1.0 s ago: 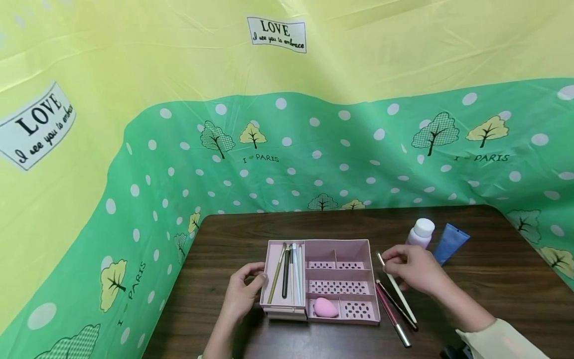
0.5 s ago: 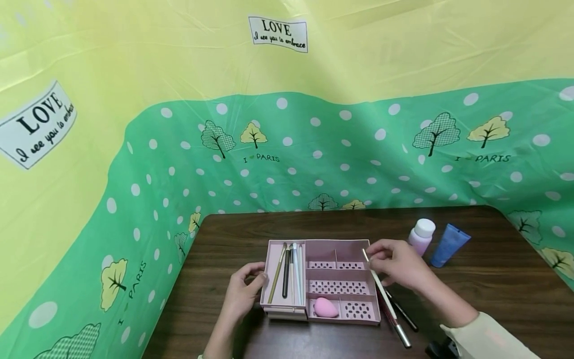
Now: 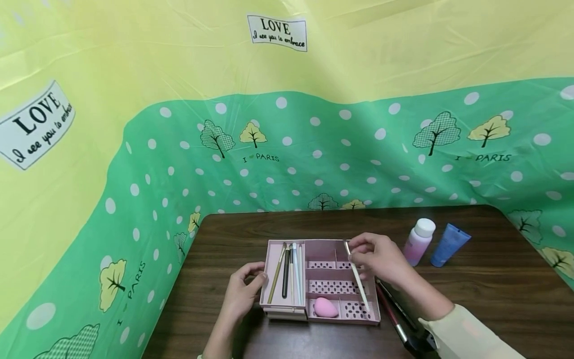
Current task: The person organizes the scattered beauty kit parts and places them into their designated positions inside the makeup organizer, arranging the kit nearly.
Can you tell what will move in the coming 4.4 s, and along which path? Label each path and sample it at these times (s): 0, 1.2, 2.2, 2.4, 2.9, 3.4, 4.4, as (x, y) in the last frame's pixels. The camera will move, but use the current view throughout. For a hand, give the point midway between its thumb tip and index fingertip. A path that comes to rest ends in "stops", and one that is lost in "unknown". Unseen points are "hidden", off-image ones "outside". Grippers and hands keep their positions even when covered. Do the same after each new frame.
white makeup brush: (357, 276) (310, 267) (284, 266) (283, 267) (279, 273) stops
right hand: (359, 253) (319, 245) (298, 246) (296, 249) (295, 250) (289, 260) (293, 261)

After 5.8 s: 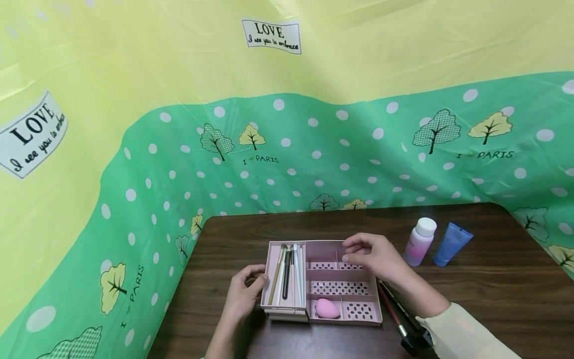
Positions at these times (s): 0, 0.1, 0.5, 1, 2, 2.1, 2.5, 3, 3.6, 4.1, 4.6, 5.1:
black makeup brush: (400, 307) (400, 307) (400, 307) (400, 307) (400, 305) (400, 306) (401, 303) (401, 296) (392, 287) (381, 281) (363, 276) (344, 270)
right hand: (353, 253) (359, 253) (374, 260) (389, 269) (401, 294) (401, 293) (402, 289) (403, 282) (395, 273) (384, 266) (367, 259) (350, 254)

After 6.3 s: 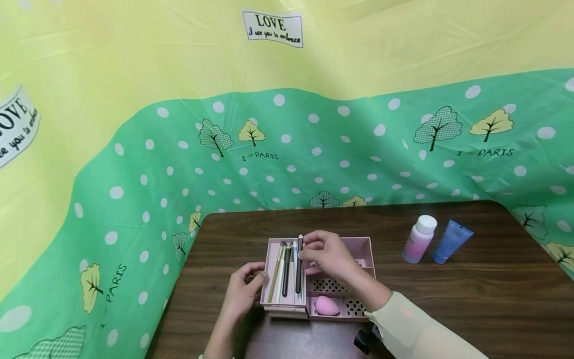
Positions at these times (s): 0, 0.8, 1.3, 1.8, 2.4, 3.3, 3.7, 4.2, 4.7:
black makeup brush: (299, 264) (274, 266) (271, 268) stops
right hand: (310, 251) (288, 252) (284, 251) (284, 253) (283, 258) (306, 251) (325, 248) (348, 247) (368, 252)

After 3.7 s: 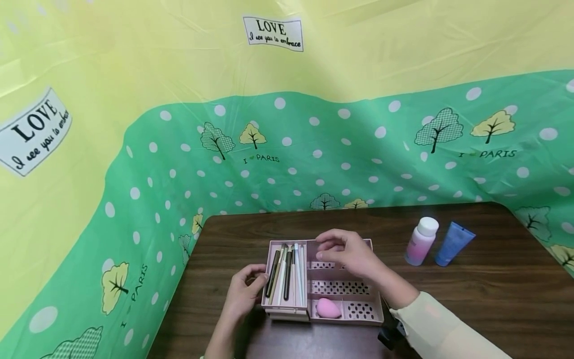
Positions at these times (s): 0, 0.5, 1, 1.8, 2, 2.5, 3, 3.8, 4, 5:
red lip pencil with silver cap: (384, 296) (384, 296) (384, 296) (384, 296) (384, 296) (395, 313) (398, 312) (403, 303) (404, 292) (356, 264)
right hand: (326, 250) (349, 249) (369, 254) (391, 280) (392, 285) (394, 296) (394, 301) (401, 290) (404, 282) (378, 265)

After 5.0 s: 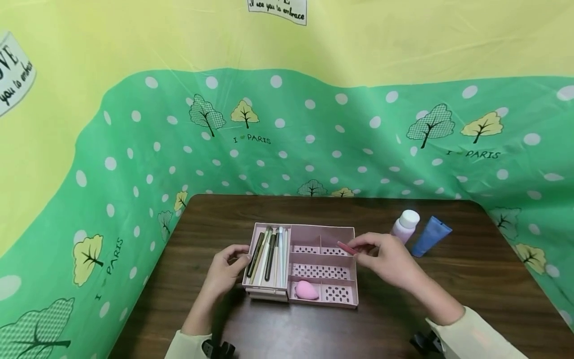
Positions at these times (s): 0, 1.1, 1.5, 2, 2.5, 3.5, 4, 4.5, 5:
red lip pencil with silver cap: (362, 257) (333, 259) (327, 262) (322, 264) (322, 271) (323, 278) stops
right hand: (362, 254) (333, 259) (329, 263) (321, 265) (321, 271) (325, 272) (337, 266) (356, 260) (386, 249)

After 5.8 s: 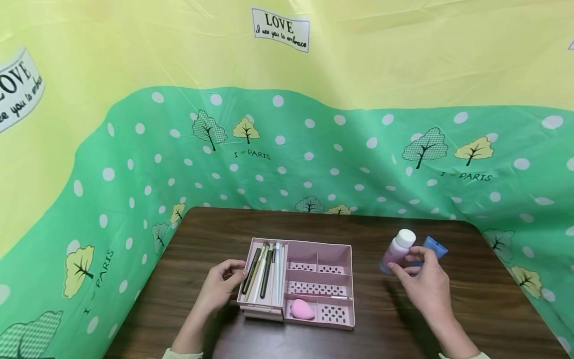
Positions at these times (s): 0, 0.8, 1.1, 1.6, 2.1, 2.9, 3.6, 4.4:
pink bottle with white cap: (397, 251) (396, 250) (394, 249) (391, 251) (390, 244) (374, 232) (361, 226) (344, 235)
right hand: (412, 259) (413, 251) (411, 249) (408, 246) (407, 240) (388, 226) (374, 219) (356, 227)

